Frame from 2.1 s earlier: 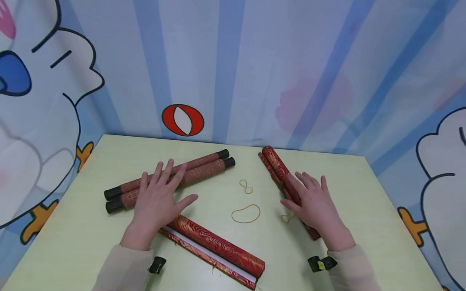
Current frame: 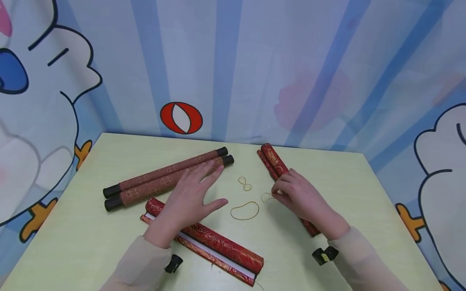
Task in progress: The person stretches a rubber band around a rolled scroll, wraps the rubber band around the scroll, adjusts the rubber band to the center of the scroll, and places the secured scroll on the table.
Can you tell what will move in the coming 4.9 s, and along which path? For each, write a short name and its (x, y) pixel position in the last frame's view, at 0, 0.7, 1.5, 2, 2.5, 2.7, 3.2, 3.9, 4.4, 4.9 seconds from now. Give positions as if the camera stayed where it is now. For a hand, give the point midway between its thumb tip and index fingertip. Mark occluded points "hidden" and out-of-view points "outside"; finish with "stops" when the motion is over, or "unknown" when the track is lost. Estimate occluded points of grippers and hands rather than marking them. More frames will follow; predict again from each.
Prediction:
yellow rubber band: (267, 197) (242, 181) (240, 172) (236, 175) (236, 168) (232, 166) (228, 163) (226, 159) stops
left hand: (224, 181) (242, 178) (233, 172) (231, 168) (232, 165) (232, 161) (235, 159) (236, 156) stops
right hand: (270, 192) (249, 176) (246, 169) (239, 171) (237, 169) (239, 169) (246, 175) (272, 175) (285, 187) (286, 190)

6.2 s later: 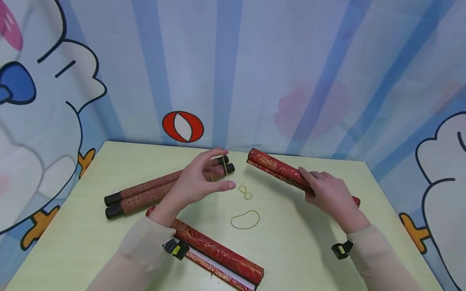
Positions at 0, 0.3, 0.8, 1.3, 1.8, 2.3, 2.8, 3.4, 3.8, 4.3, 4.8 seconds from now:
red and gold rolled scroll: (301, 179) (299, 171) (293, 169) (284, 171) (281, 172) (281, 172) (282, 170) (281, 168) (280, 165) (277, 163) (275, 162)
yellow rubber band: (219, 168) (218, 168) (213, 164) (216, 162) (219, 161) (221, 163) (221, 161) (223, 157) (224, 155) stops
left hand: (231, 165) (229, 164) (227, 160) (227, 158) (229, 160) (227, 162) (224, 158) (232, 161) (230, 163) (224, 158) (223, 158)
right hand: (297, 178) (296, 172) (292, 170) (285, 170) (283, 170) (283, 170) (282, 169) (281, 166) (279, 164) (275, 162) (274, 161)

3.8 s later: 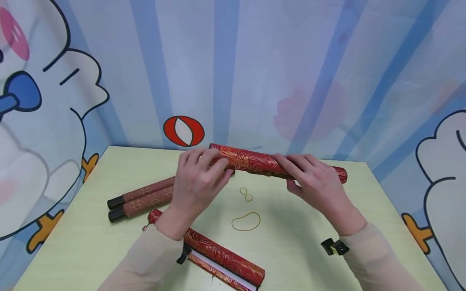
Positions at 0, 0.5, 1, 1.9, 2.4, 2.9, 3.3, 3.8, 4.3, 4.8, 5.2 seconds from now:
red and gold rolled scroll: (277, 166) (273, 163) (271, 163) (271, 158) (273, 156) (273, 155) (276, 152) (280, 152) (281, 152) (283, 152) (280, 155)
yellow rubber band: (224, 157) (222, 154) (221, 154) (227, 156) (231, 156) (235, 154) (238, 158) (235, 155) (240, 153) (240, 143) (238, 143)
left hand: (229, 165) (223, 160) (222, 159) (231, 168) (238, 171) (242, 176) (243, 179) (231, 161) (228, 158) (233, 157) (222, 152)
right hand: (278, 165) (274, 163) (273, 163) (274, 157) (275, 155) (275, 155) (278, 153) (280, 151) (281, 153) stops

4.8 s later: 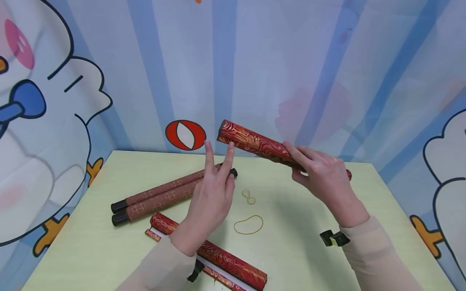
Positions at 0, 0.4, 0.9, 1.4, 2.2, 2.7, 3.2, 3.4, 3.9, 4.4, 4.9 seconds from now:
red and gold rolled scroll: (284, 154) (281, 157) (275, 160) (273, 163) (275, 169) (274, 173) (271, 172) (274, 168) (275, 167) (272, 166) (271, 165)
yellow rubber band: (240, 145) (238, 145) (228, 149) (217, 150) (223, 165) (221, 169) (219, 169) (221, 164) hidden hidden hidden
left hand: (234, 159) (222, 155) (220, 149) (221, 150) (223, 164) (224, 168) (219, 166) (219, 164) (219, 160) stops
right hand: (285, 156) (283, 158) (278, 162) (275, 163) (277, 167) (277, 171) (275, 169) (276, 166) (275, 164) stops

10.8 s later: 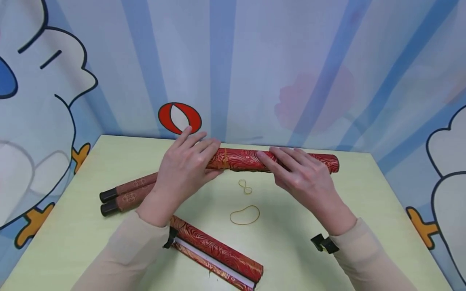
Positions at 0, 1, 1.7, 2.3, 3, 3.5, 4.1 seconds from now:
red and gold rolled scroll: (266, 161) (264, 161) (261, 164) (258, 165) stops
left hand: (221, 157) (222, 159) (229, 163) (223, 163) (226, 168) (225, 169) (224, 160)
right hand: (264, 159) (261, 161) (260, 162) (259, 163) (258, 168) (259, 167) (261, 165)

